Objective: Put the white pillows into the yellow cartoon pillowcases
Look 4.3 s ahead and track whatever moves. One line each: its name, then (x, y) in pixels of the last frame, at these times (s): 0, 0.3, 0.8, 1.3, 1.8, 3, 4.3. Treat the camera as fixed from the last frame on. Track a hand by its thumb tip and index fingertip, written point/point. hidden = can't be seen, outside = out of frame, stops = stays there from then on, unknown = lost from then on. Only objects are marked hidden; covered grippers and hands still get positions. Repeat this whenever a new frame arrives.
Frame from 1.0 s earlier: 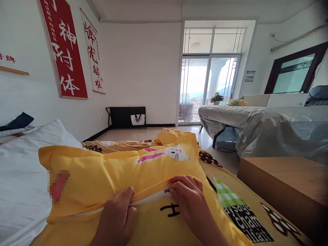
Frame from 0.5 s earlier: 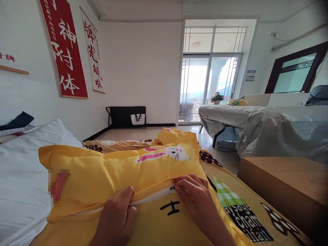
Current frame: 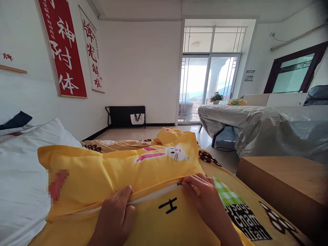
pillow in yellow rabbit pillowcase: (141, 212) (141, 212) (141, 211) (146, 208) (144, 204) (132, 212) (134, 210)
left hand: (128, 200)/(134, 204) (128, 199)/(134, 201) (125, 193)/(130, 196) (179, 181)/(183, 176) (176, 173)/(178, 179) (183, 181)/(180, 192) (183, 181)/(180, 191)
right hand: (184, 181)/(183, 189) (187, 179)/(185, 185) (191, 180)/(189, 187) (195, 180)/(191, 188) (191, 184)/(190, 191) (198, 191)/(199, 200) (196, 186)/(196, 192)

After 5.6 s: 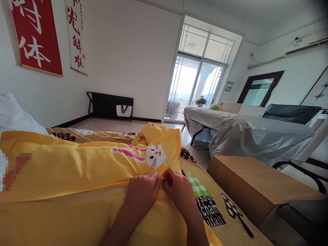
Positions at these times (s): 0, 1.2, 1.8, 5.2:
pillow in yellow rabbit pillowcase: (105, 208) (123, 200) (117, 192) (124, 220)
left hand: (160, 177)/(155, 187) (126, 171)/(132, 172) (59, 180)/(63, 175) unknown
right hand: (167, 180)/(166, 182) (172, 173)/(171, 175) (160, 166)/(157, 166) outside

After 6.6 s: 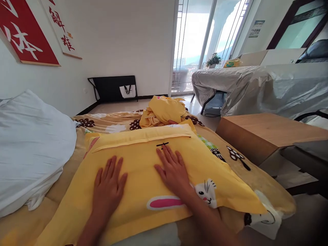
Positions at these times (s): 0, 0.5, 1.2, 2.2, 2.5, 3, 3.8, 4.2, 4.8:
left hand: (124, 175)/(122, 159) (66, 230)/(71, 208) (121, 185)/(131, 167) (132, 181)/(126, 165) (100, 201)/(91, 186) (72, 236)/(77, 218) (130, 151)/(135, 135) (145, 149)/(143, 140) (91, 164)/(92, 162)
right hand: (158, 165)/(158, 150) (208, 174)/(210, 161) (186, 170)/(181, 158) (173, 173)/(176, 158) (200, 177)/(204, 164) (212, 185)/(218, 172) (161, 145)/(156, 133) (164, 145)/(165, 136) (191, 146)/(194, 144)

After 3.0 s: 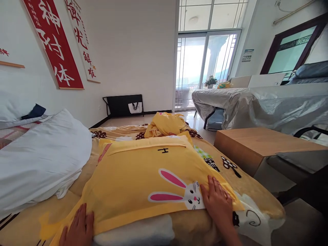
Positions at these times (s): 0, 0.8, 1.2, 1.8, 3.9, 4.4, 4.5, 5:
pillow in yellow rabbit pillowcase: (146, 174) (146, 174) (146, 174) (147, 171) (147, 162) (140, 158) (140, 162) (140, 158)
left hand: (88, 221)/(91, 210) (137, 152)/(141, 141) (148, 154)/(146, 147) (105, 166)/(104, 165) (69, 137)/(66, 132) unknown
right hand: (204, 187)/(210, 177) (160, 149)/(156, 140) (163, 151)/(165, 145) (188, 154)/(191, 153) unknown

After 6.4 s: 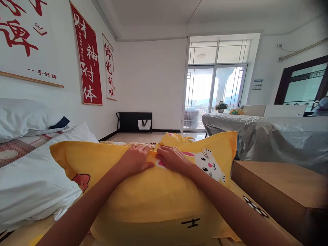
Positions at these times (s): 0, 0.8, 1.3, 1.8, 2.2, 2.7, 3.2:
pillow in yellow rabbit pillowcase: (154, 191) (152, 196) (149, 201) (147, 197) (147, 192) (146, 192) (141, 190)
left hand: (152, 162)/(151, 153) (143, 164)/(142, 163) (147, 172)/(139, 166) (145, 168)/(136, 166) (143, 162)/(136, 162) (141, 162)/(135, 160) (131, 159)/(125, 162)
right hand: (158, 155)/(161, 159) (193, 157)/(192, 161) (230, 152)/(231, 155) (246, 137)/(241, 139) (225, 138)/(223, 145) (219, 153)/(214, 156) (228, 158)/(221, 164)

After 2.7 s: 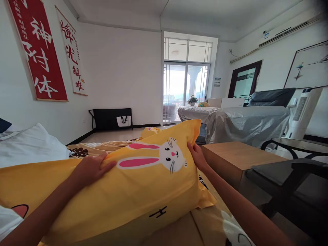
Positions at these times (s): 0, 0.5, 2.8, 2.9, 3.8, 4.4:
pillow in yellow rabbit pillowcase: (122, 191) (116, 191) (119, 205) (120, 203) (131, 187) (131, 191)
left hand: (114, 161)/(108, 161) (103, 160)/(96, 165) unknown
right hand: (188, 141)/(185, 144) (194, 144)/(190, 150) (186, 136)/(191, 139) (186, 139)/(188, 142) (163, 154)/(162, 155) (146, 160)/(148, 156)

